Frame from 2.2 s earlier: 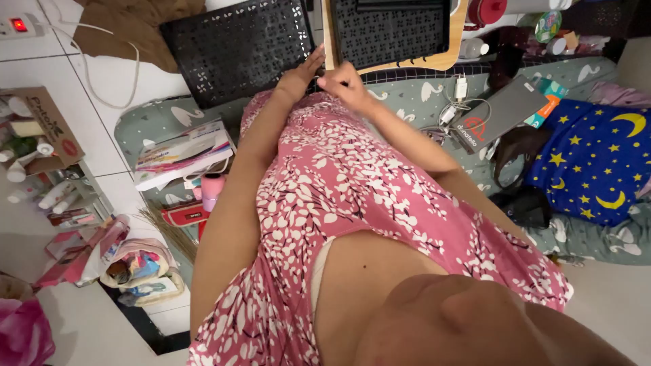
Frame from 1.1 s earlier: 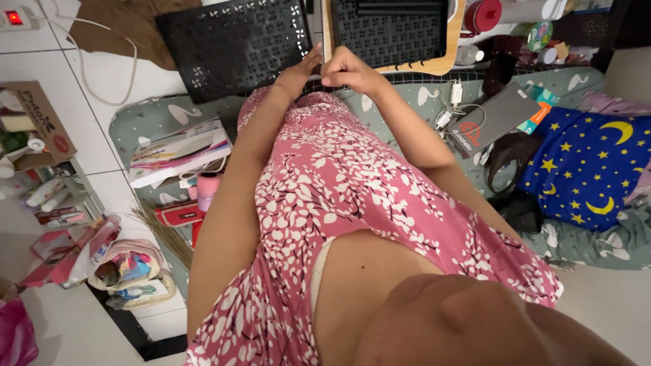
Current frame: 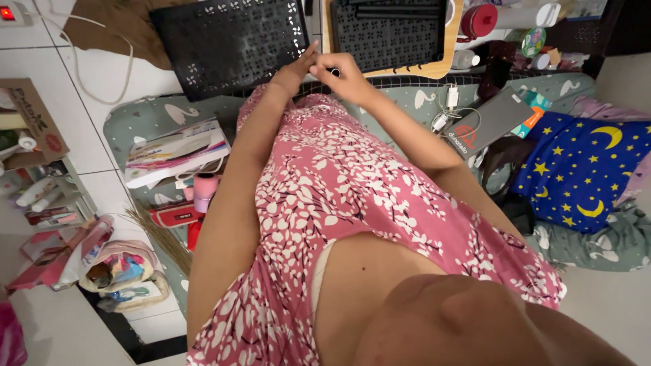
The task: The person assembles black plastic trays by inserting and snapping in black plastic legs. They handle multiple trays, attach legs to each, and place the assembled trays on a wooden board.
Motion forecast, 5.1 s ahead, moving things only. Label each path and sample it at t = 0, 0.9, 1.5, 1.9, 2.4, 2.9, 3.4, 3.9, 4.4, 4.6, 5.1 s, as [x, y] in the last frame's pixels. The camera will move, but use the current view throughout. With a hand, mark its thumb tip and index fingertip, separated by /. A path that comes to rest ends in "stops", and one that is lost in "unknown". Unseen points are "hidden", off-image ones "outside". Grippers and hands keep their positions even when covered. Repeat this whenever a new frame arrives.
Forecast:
black plastic tube leg: [331, 72] [319, 76] [332, 81] [326, 90] [326, 88] [320, 78] [325, 80] [321, 88] [380, 14] [370, 38] [377, 39]
left hand: [289, 83]/[315, 55] [292, 84]/[320, 56] [293, 82]/[321, 53] [294, 84]/[320, 57] [302, 81]/[320, 52] [297, 84]/[321, 61] [299, 76]/[314, 48] [308, 83]/[324, 61] [293, 90]/[318, 67] [306, 79]/[314, 65] [351, 30]/[350, 28]
right hand: [311, 68]/[326, 75] [334, 97]/[347, 81] [326, 85]/[330, 85] [310, 97]/[328, 101] [307, 84]/[325, 90] [300, 83]/[312, 89] [308, 62]/[310, 78] [311, 93]/[321, 95] [427, 1]/[416, 2] [418, 24]/[402, 24] [401, 28]/[395, 28]

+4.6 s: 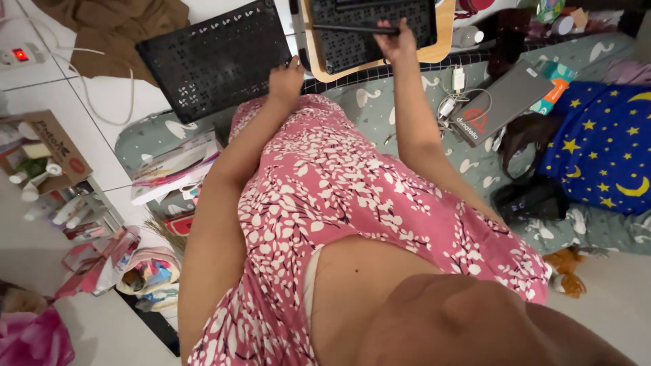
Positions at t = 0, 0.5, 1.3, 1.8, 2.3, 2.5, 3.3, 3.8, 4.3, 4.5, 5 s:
black perforated plastic tray: [216, 59] [216, 59] [216, 59] [216, 59] [232, 52] [244, 50] [275, 31] [298, 32] [316, 23] [321, 20] [320, 29]
black perforated tray with attached legs: hidden hidden hidden hidden hidden hidden [233, 97] [182, 94] [194, 85] [199, 83] [227, 98]
black plastic tube leg: [356, 29] [362, 31] [363, 12] hidden hidden hidden hidden hidden hidden hidden hidden
left hand: [295, 81]/[301, 65] [334, 25]/[333, 23] [335, 44]/[331, 23] [317, 38]/[321, 27] [199, 89]/[172, 75] [209, 95]/[196, 83] [217, 57]/[230, 51] [257, 94]/[242, 74] [280, 108]/[255, 98] [266, 109]/[255, 96] unknown
right hand: [405, 8]/[388, 11] [387, 15]/[381, 16] [378, 17]/[374, 13] [349, 25]/[348, 18] [262, 94]/[255, 82] [263, 101]/[253, 87] [246, 70]/[235, 64] [253, 99]/[264, 86] [280, 102]/[281, 96] [276, 105]/[285, 93] [308, 129]/[301, 123]

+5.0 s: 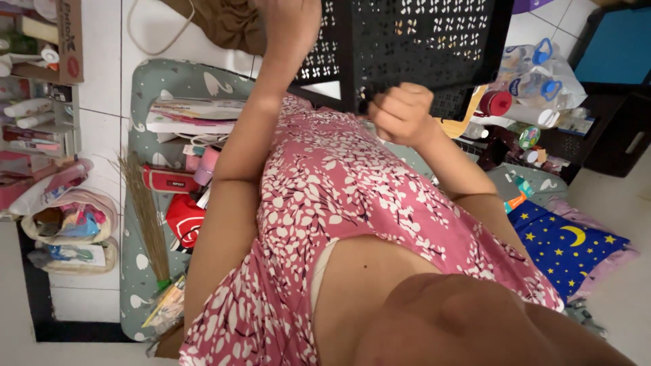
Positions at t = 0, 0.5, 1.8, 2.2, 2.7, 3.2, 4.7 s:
black perforated plastic tray: [422, 41] [412, 29] [427, 37] [415, 33] [407, 17] [408, 21] [412, 10]
black perforated tray with attached legs: [320, 56] [317, 53] [315, 29] [319, 31] [297, 21] [301, 31] [277, 38]
right hand: [373, 116]/[372, 107] [435, 82]/[436, 79] [396, 55]/[410, 71] [372, 84]/[398, 83] [374, 68]/[410, 59] [421, 54]/[452, 48] [362, 73]/[370, 37]

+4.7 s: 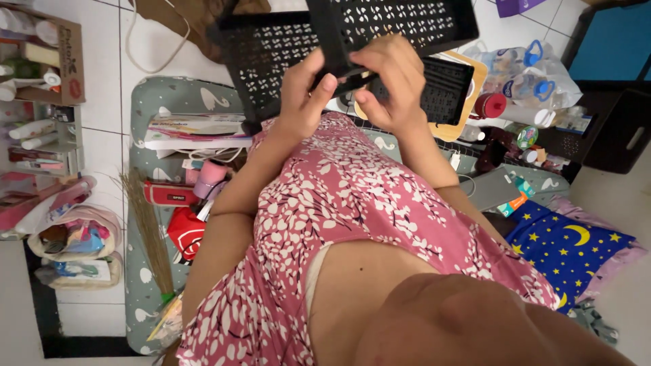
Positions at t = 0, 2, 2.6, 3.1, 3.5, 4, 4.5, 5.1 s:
black perforated plastic tray: [397, 28] [396, 38] [395, 35] [399, 37] [401, 37] [364, 41] [348, 45] [331, 57]
black perforated tray with attached legs: [270, 63] [304, 77] [291, 50] [293, 46] [301, 40] [308, 77] [300, 69] [288, 49]
right hand: [352, 91]/[358, 57] [413, 59]/[435, 55] [355, 60]/[390, 58] [356, 69]/[397, 75] [357, 66]/[397, 74] [331, 76]/[352, 72] [322, 85]/[336, 83] [315, 98]/[329, 95]

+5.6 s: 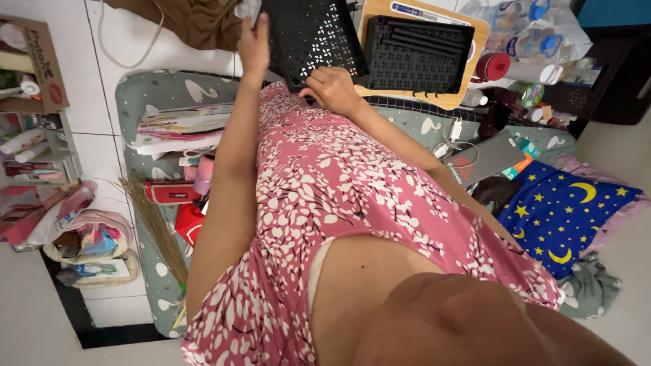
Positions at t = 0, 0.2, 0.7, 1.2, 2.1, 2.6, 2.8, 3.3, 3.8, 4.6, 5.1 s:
black perforated plastic tray: [313, 39] [319, 36] [345, 34] [416, 32] [454, 19] [455, 22] [456, 21] [446, 25] [452, 26] [445, 63] [445, 63]
black perforated tray with attached legs: hidden hidden hidden [287, 9] [287, 9] [287, 9] [287, 9] [287, 9] [287, 9] [287, 9] [304, 13]
left hand: [265, 18]/[252, 12] [284, 33]/outside [285, 29]/outside [341, 29]/outside [361, 85]/[359, 49] [358, 84]/[356, 50] [359, 85]/[358, 50] [356, 88]/[359, 59] [329, 60]/[333, 52] [289, 49]/[288, 42] [292, 46]/[270, 9]
right hand: [299, 93]/[313, 88] [299, 94]/[313, 87] [365, 56]/[375, 47] [383, 82]/[386, 76] [380, 75]/[384, 73] [379, 74]/[382, 72] [381, 73]/[383, 72] [383, 69]/[397, 80] [353, 54]/[363, 48] [309, 43]/[305, 41] unknown

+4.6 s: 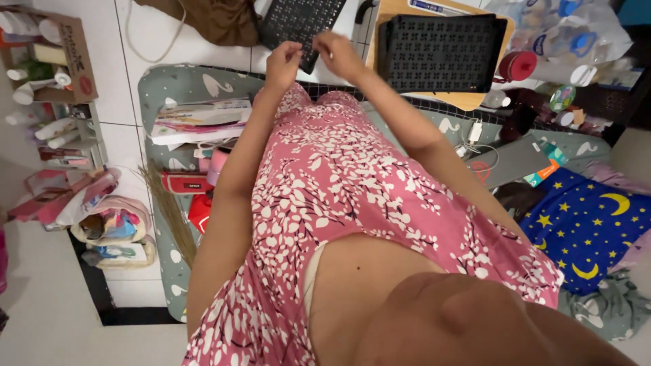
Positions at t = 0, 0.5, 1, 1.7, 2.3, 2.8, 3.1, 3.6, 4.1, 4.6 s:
black perforated tray with attached legs: [301, 22] [315, 17] [342, 9] [347, 18] [353, 12] [351, 18] [344, 8] [344, 12] [350, 14] [353, 20]
black plastic tube leg: hidden [310, 19] [339, 22] [416, 41] [408, 35] [402, 39] [403, 30] [421, 37] [400, 29] [434, 46]
left hand: [300, 52]/[300, 45] [302, 50]/[280, 14] [333, 54]/[299, 47] [356, 62]/[322, 40] [351, 64]/[325, 44] [360, 63]/[331, 45] [360, 58]/[324, 39] [377, 72]/[360, 35] [378, 69]/[364, 50] [375, 77]/[359, 64]

